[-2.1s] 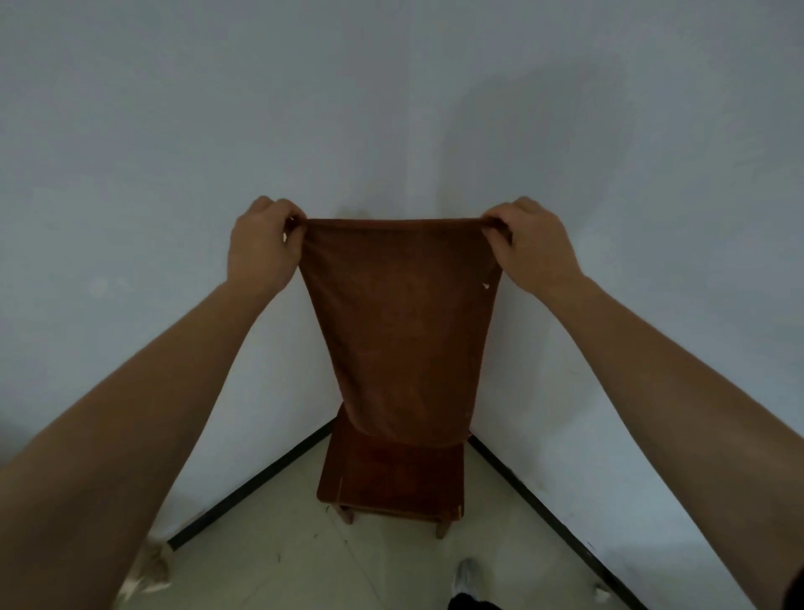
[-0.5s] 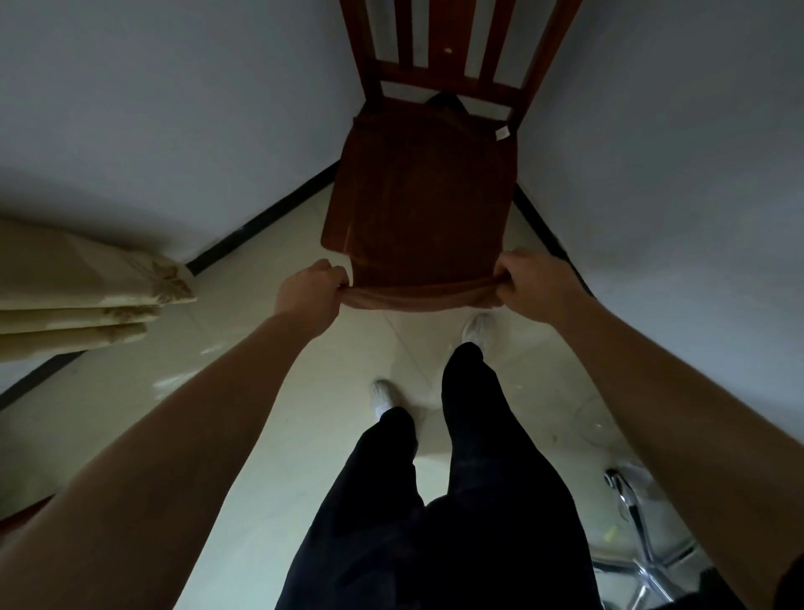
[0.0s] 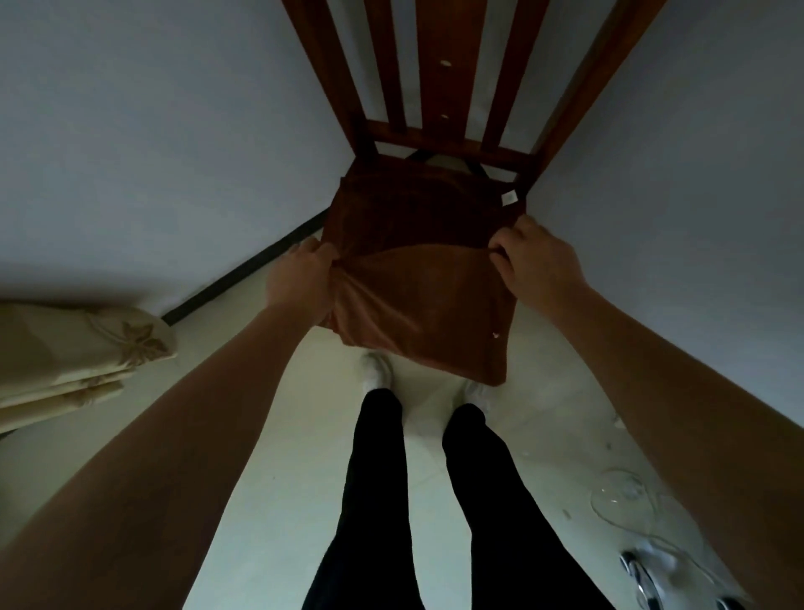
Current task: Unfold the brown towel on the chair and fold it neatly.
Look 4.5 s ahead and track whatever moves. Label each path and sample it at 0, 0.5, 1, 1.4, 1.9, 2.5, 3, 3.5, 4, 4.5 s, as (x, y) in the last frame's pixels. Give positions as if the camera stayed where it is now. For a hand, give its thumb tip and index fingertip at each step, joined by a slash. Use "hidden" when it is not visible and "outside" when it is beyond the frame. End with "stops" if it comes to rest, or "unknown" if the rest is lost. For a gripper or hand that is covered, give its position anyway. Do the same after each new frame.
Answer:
brown towel: (421, 277) (423, 255) (422, 253) (422, 258) (404, 302) (406, 311) (409, 307) (407, 275) (405, 265) (400, 259)
left hand: (330, 271)/(333, 257) (342, 179)/(343, 171) (348, 284)/(330, 280) (347, 327)/(337, 326) (310, 364)/(299, 363) (314, 375)/(303, 367) (316, 369)/(301, 360) (317, 227)/(306, 225) (330, 241)/(336, 214) (332, 233)/(326, 209)
right hand: (494, 254)/(500, 247) (515, 187)/(513, 175) (487, 301)/(512, 284) (492, 346)/(510, 346) (495, 384)/(497, 381) (499, 381)/(502, 379) (503, 387)/(513, 376) (494, 237)/(508, 228) (472, 228)/(471, 199) (466, 217)/(487, 201)

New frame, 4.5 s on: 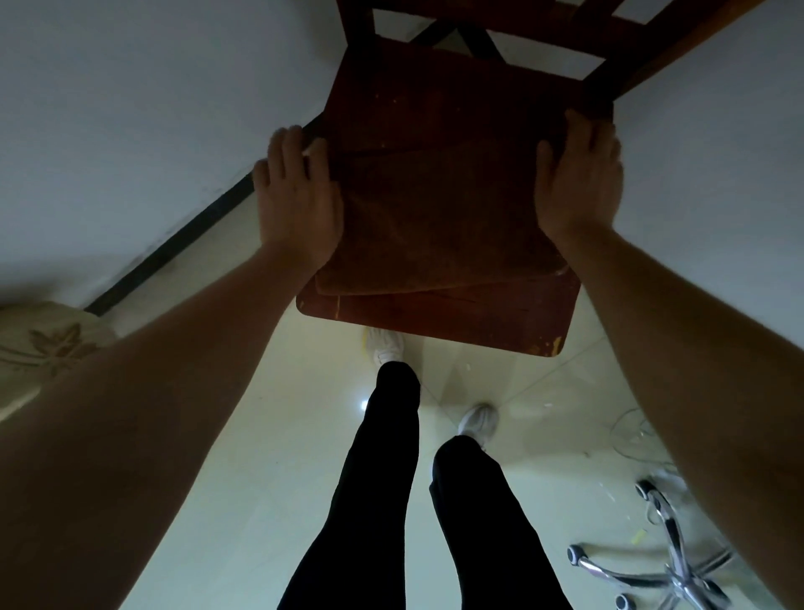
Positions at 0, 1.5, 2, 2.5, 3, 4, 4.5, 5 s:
brown towel: (440, 216) (414, 246) (415, 261) (417, 259) (422, 251) hidden hidden outside
left hand: (333, 183)/(315, 141) (322, 254)/(300, 209) (354, 258)/(342, 218) (395, 288)/(371, 222) (396, 272)/(385, 195) unknown
right hand: (543, 144)/(571, 115) (410, 252)/(422, 222) (453, 268)/(451, 243) (446, 284)/(466, 208) (452, 275)/(468, 193) unknown

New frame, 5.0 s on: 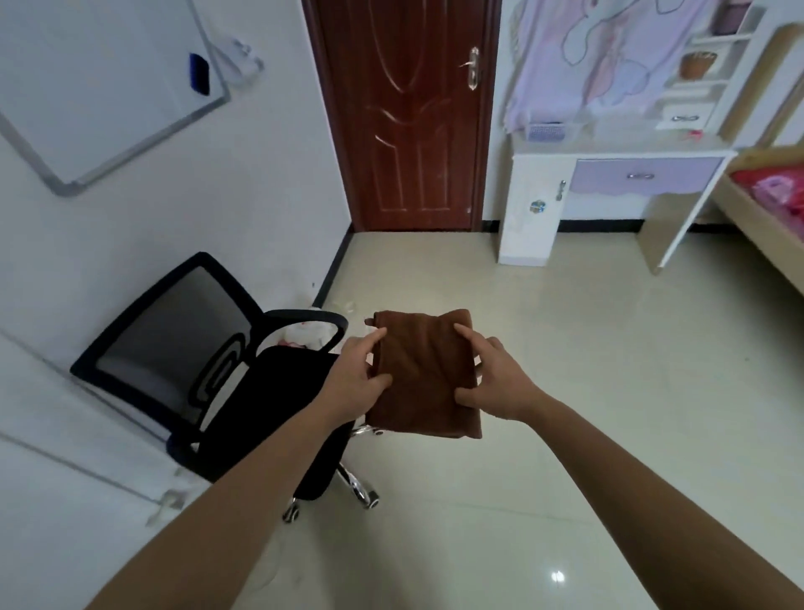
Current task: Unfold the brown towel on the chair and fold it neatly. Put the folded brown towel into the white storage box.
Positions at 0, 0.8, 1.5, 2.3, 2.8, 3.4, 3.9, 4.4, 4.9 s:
brown towel: (423, 374) (563, 223) (577, 156) (561, 131) (543, 149) (545, 156) stops
left hand: (387, 378)/(384, 329) (546, 191)/(553, 167) (571, 130)/(571, 112) (560, 103)/(558, 93) (542, 118)/(540, 112) (543, 130)/(545, 121) (543, 131)/(545, 121) (552, 59)/(547, 63) (517, 53)/(499, 52)
right hand: (456, 393)/(457, 324) (586, 204)/(600, 168) (602, 130)/(603, 106) (582, 103)/(584, 90) (564, 117)/(565, 111) (561, 125)/(558, 116) (560, 129)/(559, 121) (566, 62)/(568, 57) (528, 52)/(520, 46)

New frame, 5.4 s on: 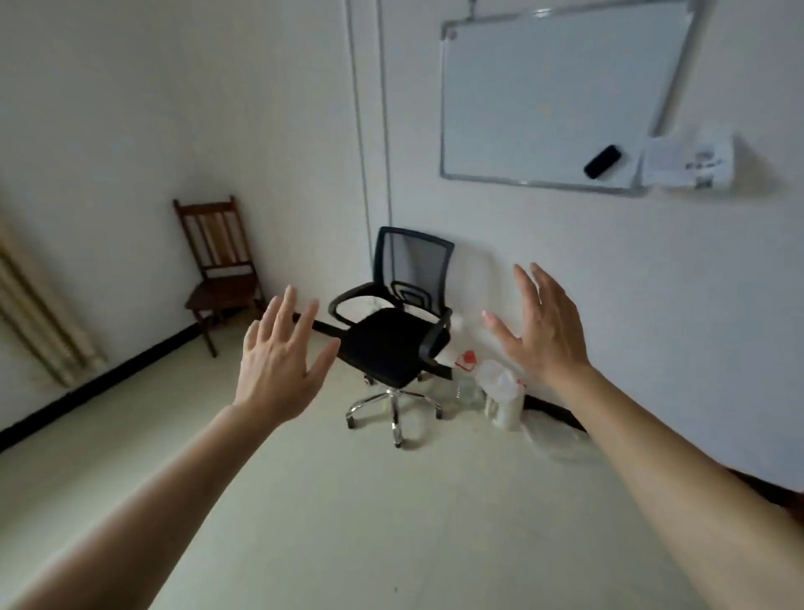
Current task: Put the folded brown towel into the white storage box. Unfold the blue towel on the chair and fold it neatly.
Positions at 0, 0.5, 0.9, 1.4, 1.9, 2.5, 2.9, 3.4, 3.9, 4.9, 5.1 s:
left hand: (334, 341)/(314, 300) (54, 327)/(11, 305) outside outside outside outside outside outside outside outside outside
right hand: (490, 312)/(519, 268) (152, 310)/(161, 264) (37, 283)/(42, 252) outside outside outside outside outside outside outside outside

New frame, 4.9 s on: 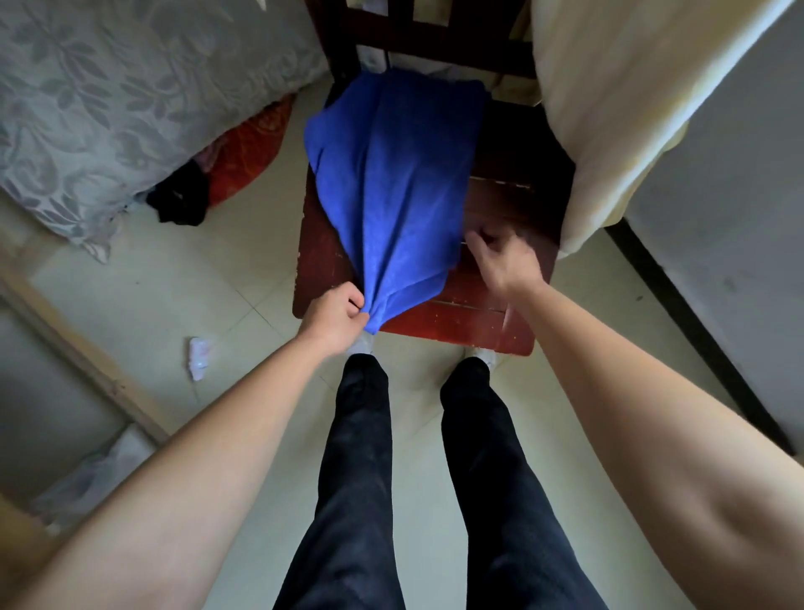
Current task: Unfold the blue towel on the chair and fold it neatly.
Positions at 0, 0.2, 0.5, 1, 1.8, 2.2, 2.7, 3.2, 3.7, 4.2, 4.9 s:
blue towel: (396, 189) (391, 216) (428, 260) (442, 280) (429, 219) outside hidden hidden hidden hidden hidden
left hand: (361, 316)/(361, 310) (360, 345)/(371, 346) (367, 215)/(368, 192) (415, 240)/(410, 198) (406, 82)/(394, 55) unknown
right hand: (468, 234)/(484, 236) (435, 254)/(444, 235) (486, 313)/(474, 294) (471, 284)/(486, 262) (485, 235)/(536, 225) unknown

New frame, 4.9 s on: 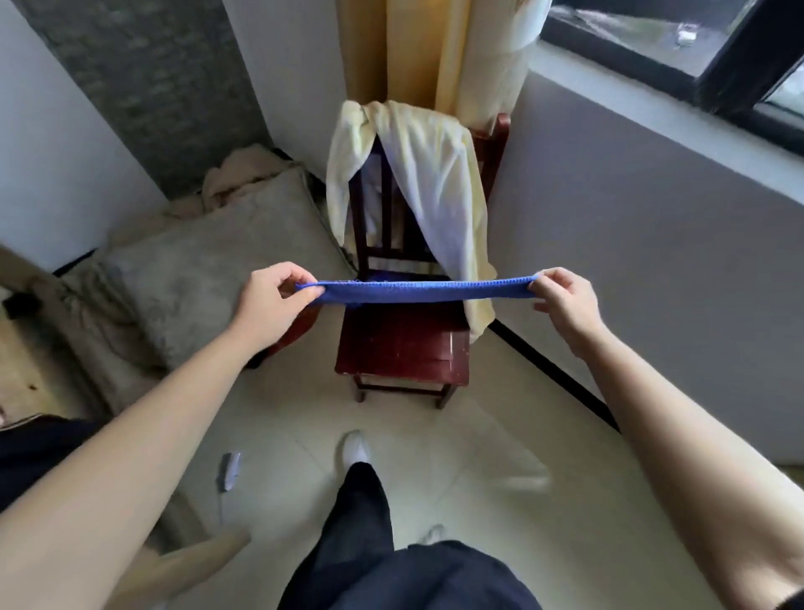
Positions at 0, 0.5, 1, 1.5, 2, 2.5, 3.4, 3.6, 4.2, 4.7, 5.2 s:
blue towel: (415, 292) (407, 368) (398, 337) (397, 348) (400, 350) (403, 350) (394, 310) (391, 258) (390, 350) stops
left hand: (317, 291)/(313, 291) (345, 409)/(345, 410) (340, 341)/(344, 340) (354, 331)/(349, 331) (366, 340)/(364, 332) (370, 347)/(359, 340) (335, 284)/(330, 270) (325, 249)/(326, 246) (339, 398)/(347, 399) (331, 358)/(336, 357) (327, 349)/(331, 344)
right hand: (533, 283)/(527, 288) (499, 392)/(497, 395) (454, 325)/(452, 326) (440, 324)/(443, 313) (428, 336)/(432, 327) (430, 334)/(439, 329) (447, 273)/(449, 257) (451, 238)/(459, 235) (451, 379)/(448, 377) (436, 334)/(432, 331) (428, 323)/(424, 314)

